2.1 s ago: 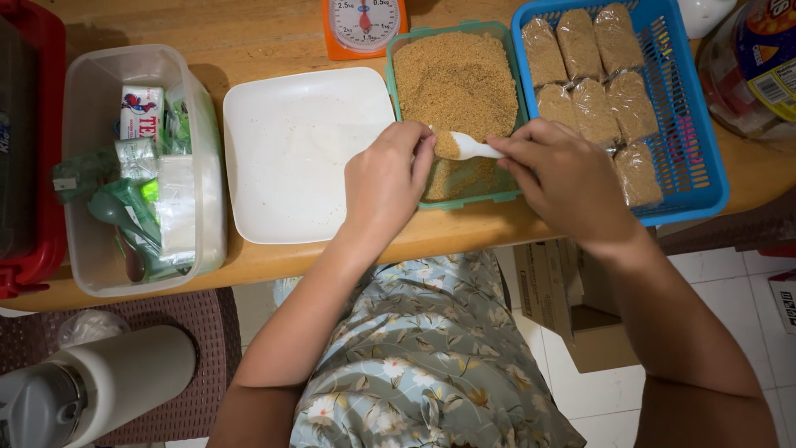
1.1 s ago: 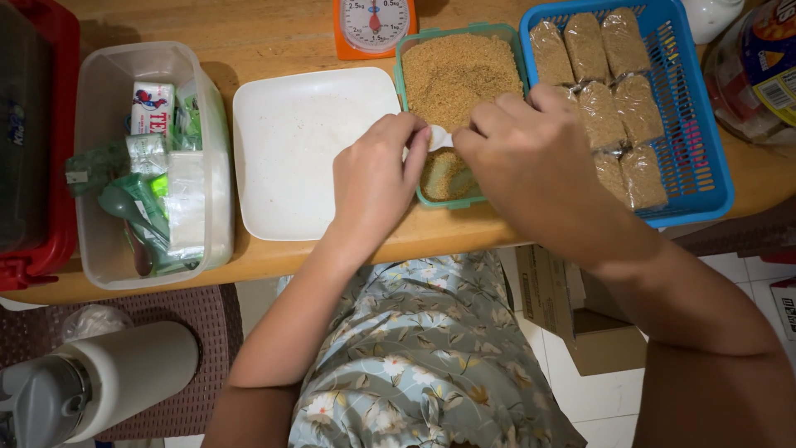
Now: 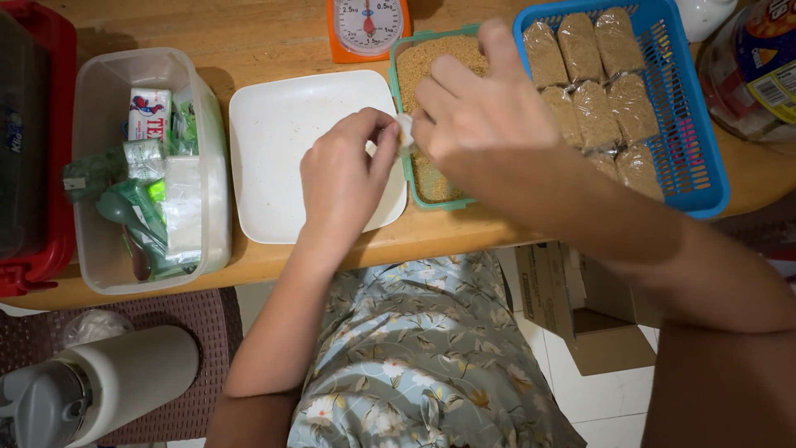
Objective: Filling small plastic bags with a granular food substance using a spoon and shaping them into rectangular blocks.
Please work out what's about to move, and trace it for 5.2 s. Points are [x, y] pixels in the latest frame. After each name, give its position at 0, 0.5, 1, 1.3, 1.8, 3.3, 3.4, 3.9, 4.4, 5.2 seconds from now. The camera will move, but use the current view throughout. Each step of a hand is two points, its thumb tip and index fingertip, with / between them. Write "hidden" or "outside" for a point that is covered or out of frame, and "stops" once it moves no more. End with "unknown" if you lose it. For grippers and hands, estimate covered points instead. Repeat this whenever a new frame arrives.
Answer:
white plastic spoon: [407, 129] [411, 122] [508, 146] [470, 156] [463, 185] [482, 170] [482, 166] [471, 162] [436, 146] [515, 143]
small clear plastic bag: [398, 134] [383, 131] [405, 140] [408, 142] [411, 145] [433, 159] [434, 157] [434, 158] [420, 149] [415, 138]
left hand: [391, 130]/[392, 137] [372, 118]/[373, 128] [390, 123]/[391, 130] [391, 124]/[393, 130] [398, 132]/[398, 137] [426, 151]/[428, 155] [428, 152]/[430, 156] [430, 148]/[432, 156] [417, 138]/[416, 144] [402, 129]/[403, 139]
right hand: [430, 114]/[434, 119] [437, 102]/[448, 126] [530, 136]/[535, 148] [483, 167]/[483, 156] [474, 189]/[470, 182] [510, 174]/[498, 163] [509, 172]/[500, 161] [492, 170]/[492, 158] [463, 157]/[452, 135] [531, 128]/[536, 141]

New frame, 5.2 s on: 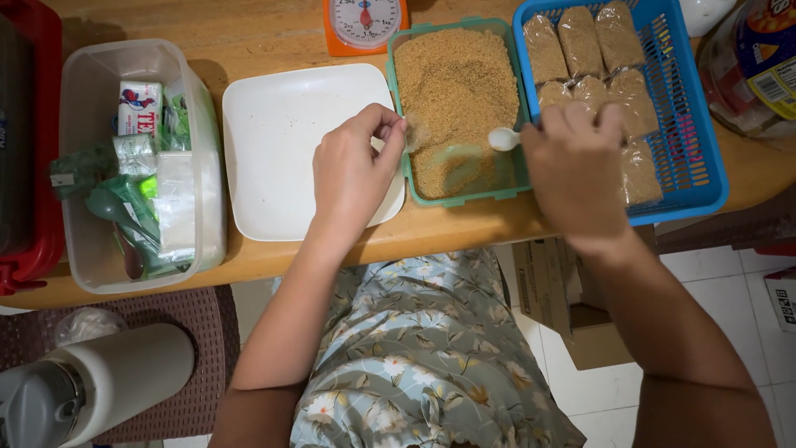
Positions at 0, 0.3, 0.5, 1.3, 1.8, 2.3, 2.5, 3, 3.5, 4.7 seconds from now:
white plastic spoon: [512, 139] [467, 146] [451, 161] [460, 178] [470, 170] [487, 158] [484, 152] [474, 143] [455, 140] [490, 138]
left hand: [398, 125]/[399, 135] [398, 126]/[400, 135] [398, 127]/[401, 136] [396, 127]/[399, 135] [398, 128]/[400, 136] [404, 131]/[406, 138] [407, 134]/[410, 138] [414, 135]/[418, 140] [417, 134]/[419, 140] [396, 125]/[396, 133]
right hand: [529, 123]/[534, 137] [483, 151]/[486, 147] [468, 167]/[465, 161] [472, 176]/[469, 174] [482, 173]/[476, 166] [510, 165]/[502, 150] [512, 159]/[501, 145] [502, 152]/[492, 136] [469, 141]/[471, 133] [512, 133]/[516, 141]

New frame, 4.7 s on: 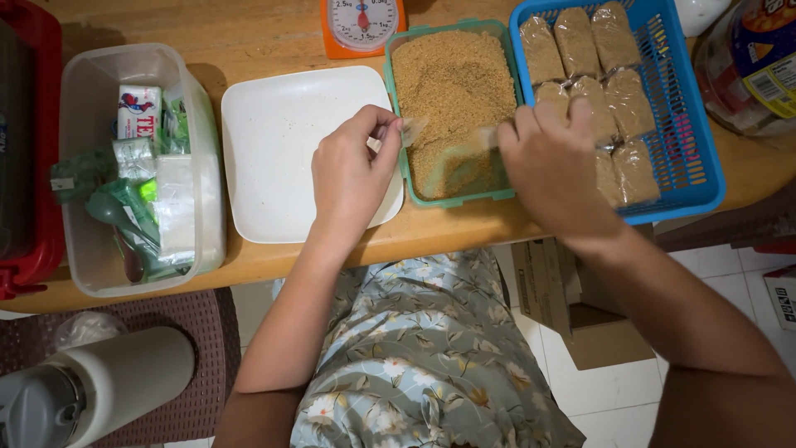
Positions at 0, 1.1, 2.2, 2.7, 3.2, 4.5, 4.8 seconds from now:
white plastic spoon: [490, 138] [458, 180] [489, 163] [478, 138] [468, 132] [413, 142] [417, 123]
right hand: [512, 133]/[516, 141] [471, 179]/[468, 177] [509, 170]/[507, 158] [501, 151]/[501, 133] [492, 143]/[489, 130] [436, 111]/[446, 139] [448, 121]/[446, 123]

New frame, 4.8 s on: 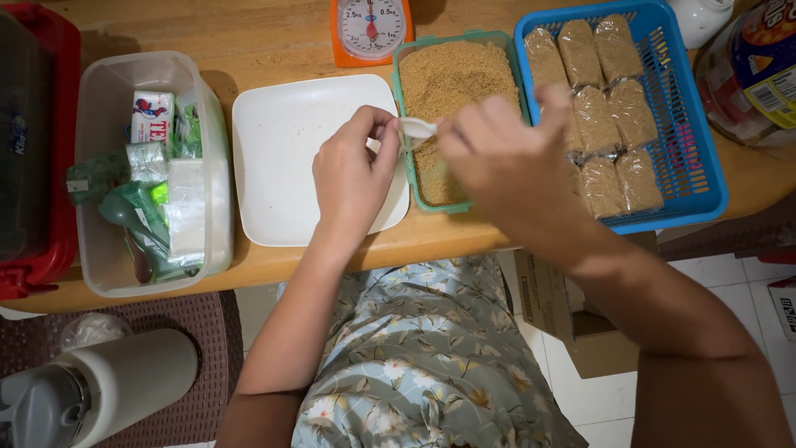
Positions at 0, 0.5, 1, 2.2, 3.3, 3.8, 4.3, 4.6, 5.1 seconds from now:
white plastic spoon: [425, 129] [499, 142] [463, 189] [484, 173] [495, 160] [485, 151] [486, 151] [493, 150] [487, 146]
small clear plastic bag: [405, 133] [416, 133] [414, 135] [414, 135] [413, 137] [409, 146] [420, 142] [427, 142] [426, 142]
left hand: [394, 124]/[393, 135] [402, 127]/[405, 132] [401, 128]/[404, 135] [402, 130]/[405, 136] [396, 129]/[396, 135] [401, 142]/[393, 149] [407, 140]/[408, 144] [414, 137]/[417, 144] [417, 136]/[421, 140]
right hand: [456, 127]/[454, 130] [524, 127]/[524, 141] [479, 187]/[478, 185] [503, 174]/[499, 167] [514, 171]/[513, 155] [503, 162]/[502, 147] [507, 162]/[505, 148] [513, 160]/[511, 142] [509, 155]/[506, 141]

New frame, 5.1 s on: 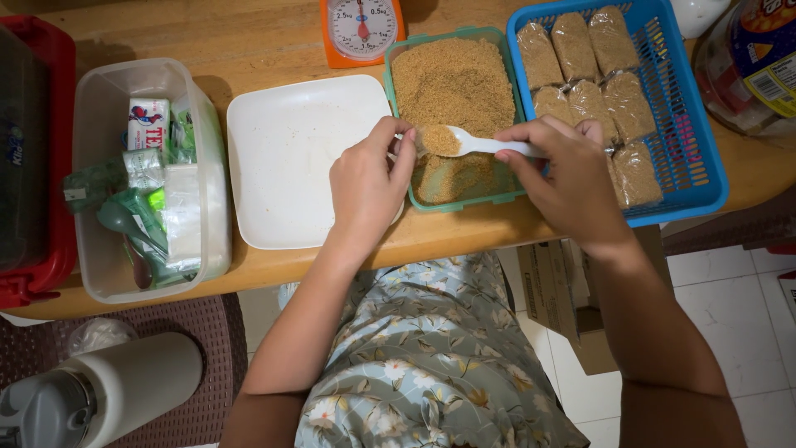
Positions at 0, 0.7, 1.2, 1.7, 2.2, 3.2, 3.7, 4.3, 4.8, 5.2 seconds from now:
white plastic spoon: [478, 144] [470, 145] [455, 137] [467, 153] [463, 146] [470, 107] [481, 152] [460, 185] [488, 173] [526, 177]
left hand: [407, 136]/[412, 141] [417, 135]/[419, 137] [416, 134]/[409, 141] [418, 131]/[415, 137] [429, 133]/[427, 139] [395, 121]/[392, 131] [399, 126]/[399, 131] [397, 130]/[398, 135] [402, 139]/[401, 141] [405, 140]/[405, 141]
right hand: [499, 153]/[497, 139] [487, 150]/[484, 138] [469, 139]/[481, 139] [485, 167]/[484, 148] [480, 150]/[485, 150] [493, 104]/[504, 116] [500, 157]/[504, 154] [470, 185]/[466, 183] [506, 182]/[502, 169] [543, 192]/[555, 181]

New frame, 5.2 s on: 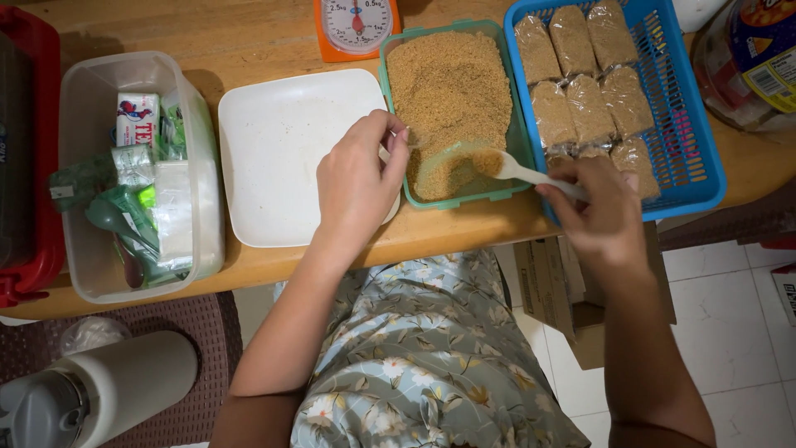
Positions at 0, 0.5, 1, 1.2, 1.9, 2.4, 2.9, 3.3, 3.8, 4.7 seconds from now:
white plastic spoon: [524, 173] [526, 163] [507, 158] [481, 154] [460, 146] [456, 143] [451, 148] [460, 145] [448, 150] [417, 124]
small clear plastic bag: [412, 141] [413, 141] [415, 142] [419, 145] [421, 143] [420, 142] [427, 145] [423, 144] [428, 145] [408, 129]
left hand: [401, 136]/[402, 137] [403, 133]/[402, 137] [406, 133]/[408, 136] [411, 132]/[413, 135] [418, 134]/[420, 136] [417, 133]/[418, 135] [426, 133]/[423, 139] [423, 134]/[422, 137] [427, 135]/[427, 138] [402, 123]/[403, 125]
right hand: [542, 188]/[553, 177] [548, 175]/[556, 166] [533, 168]/[538, 159] [506, 163]/[509, 153] [475, 158]/[484, 145] [471, 154]/[482, 142] [466, 155]/[485, 149] [472, 154]/[491, 147] [470, 150]/[481, 160] [446, 104]/[455, 133]

